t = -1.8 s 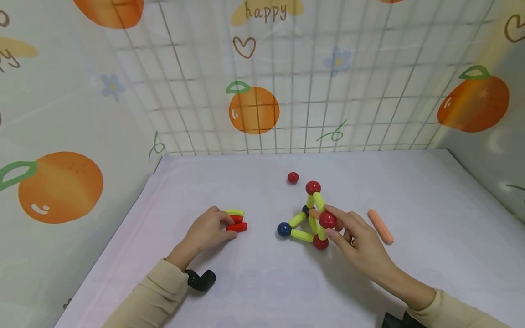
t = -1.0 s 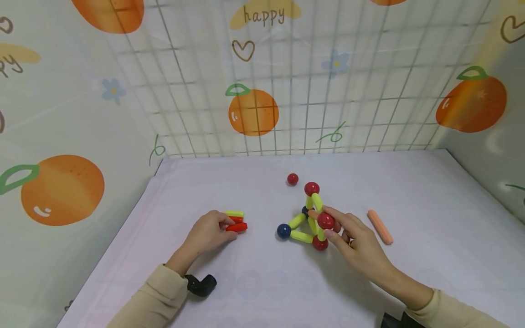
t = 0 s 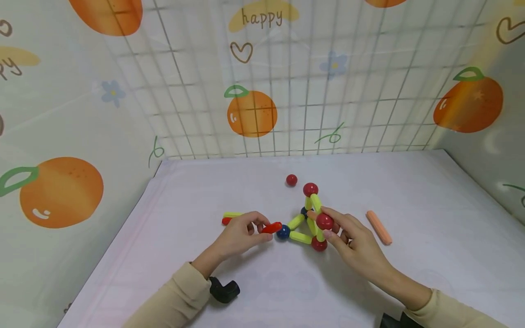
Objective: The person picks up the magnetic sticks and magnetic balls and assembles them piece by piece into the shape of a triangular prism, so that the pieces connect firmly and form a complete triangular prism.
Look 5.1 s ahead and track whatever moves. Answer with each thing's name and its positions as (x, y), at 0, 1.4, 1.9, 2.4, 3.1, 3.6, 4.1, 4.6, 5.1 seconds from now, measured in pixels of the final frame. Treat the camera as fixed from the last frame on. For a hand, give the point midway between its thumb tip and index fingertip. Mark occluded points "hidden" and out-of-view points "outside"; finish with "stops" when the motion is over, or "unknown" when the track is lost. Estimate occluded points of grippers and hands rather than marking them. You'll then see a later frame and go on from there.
short red magnetic stick: (271, 229) (282, 225) (285, 221) stops
left hand: (269, 232) (282, 227) (284, 225) (287, 224) (286, 226) (281, 201) (286, 182) (289, 181) (290, 182)

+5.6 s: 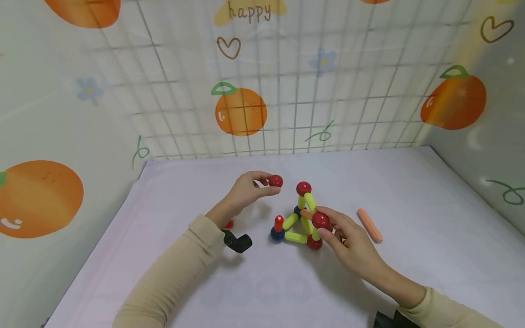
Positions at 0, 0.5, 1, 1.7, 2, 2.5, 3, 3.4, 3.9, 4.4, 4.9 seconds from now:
magnetic stick and ball structure: (304, 222) (303, 223) (303, 222) (293, 216) stops
red magnetic ball: (276, 181) (280, 211) (278, 213) (271, 211) stops
long peach magnetic stick: (370, 225) (370, 225) (370, 225) (370, 225) (370, 225) (370, 225) (369, 226) (371, 226) (371, 225) (351, 217) (312, 232)
left hand: (276, 185) (281, 212) (281, 211) (274, 210) (271, 210) stops
right hand: (315, 222) (316, 221) (314, 221) (307, 211) (316, 209) (369, 228) (373, 236) (376, 236) (377, 235) (358, 231) (321, 243)

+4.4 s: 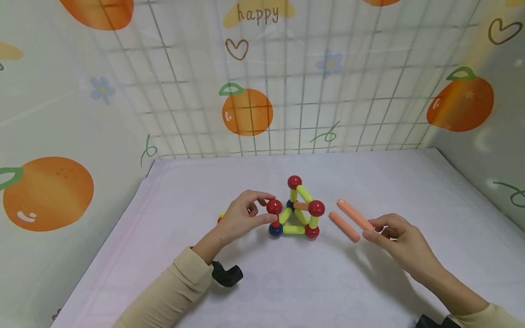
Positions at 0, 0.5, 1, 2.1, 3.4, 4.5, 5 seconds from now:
long peach magnetic stick: (356, 216) (317, 229) (301, 228) (296, 224) stops
left hand: (274, 207) (273, 208) (272, 208) (271, 209) (271, 209) (271, 210) (247, 207)
right hand: (363, 230) (326, 241) (310, 237) (304, 236) (311, 229) (316, 212) (314, 212)

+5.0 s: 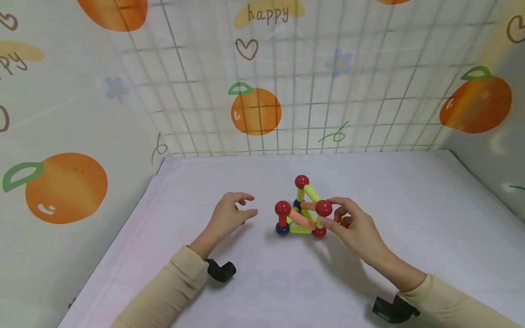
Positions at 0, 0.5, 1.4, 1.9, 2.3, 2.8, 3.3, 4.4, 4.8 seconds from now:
short red magnetic stick: hidden hidden (234, 220) (258, 201) (293, 199) (301, 202) (303, 206) stops
left hand: (254, 205) (237, 211) (228, 222) (253, 206) (287, 204) (295, 206) stops

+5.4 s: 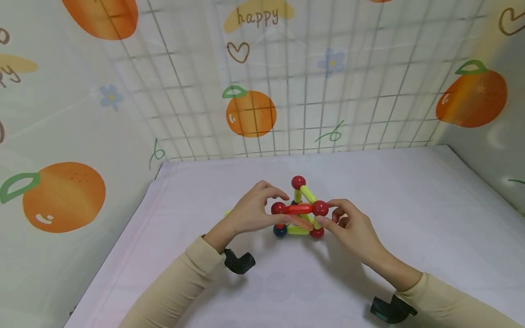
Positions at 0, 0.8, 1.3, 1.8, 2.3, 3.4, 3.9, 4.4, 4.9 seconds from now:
magnetic stick and ball structure: (300, 214) (294, 205) stops
short red magnetic stick: (280, 225) (301, 218) (313, 214) (313, 210) stops
red magnetic ball: (278, 210) (305, 214) (317, 202) (315, 197) stops
long peach magnetic stick: (300, 221) (301, 207) (301, 199) stops
short red magnetic stick: (299, 210) (307, 198) (306, 188) (300, 186) stops
long peach magnetic stick: hidden hidden hidden (348, 225) (350, 224) (305, 220) (300, 216) stops
left hand: (289, 211) (296, 223) (274, 200) (274, 205) stops
right hand: (320, 214) (307, 220) (316, 205) (346, 227) (354, 234) (311, 227) (306, 225) (312, 222) (311, 219)

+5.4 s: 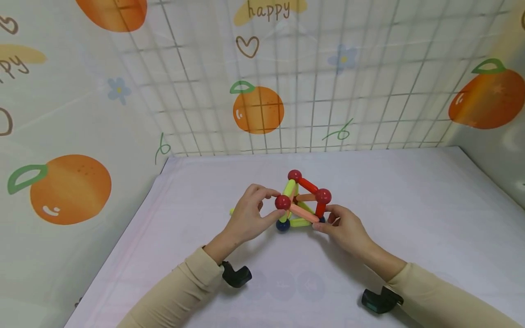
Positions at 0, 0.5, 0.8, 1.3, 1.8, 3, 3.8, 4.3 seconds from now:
short yellow-green magnetic stick: (232, 211) (232, 211) (232, 211) (232, 211) (232, 211) (239, 217) (274, 192) (304, 199)
left hand: (280, 205) (280, 204) (279, 204) (276, 204) (240, 209) (235, 218) (269, 196) (294, 199)
right hand: (315, 218) (313, 219) (314, 218) (315, 226) (324, 204) (320, 207) stops

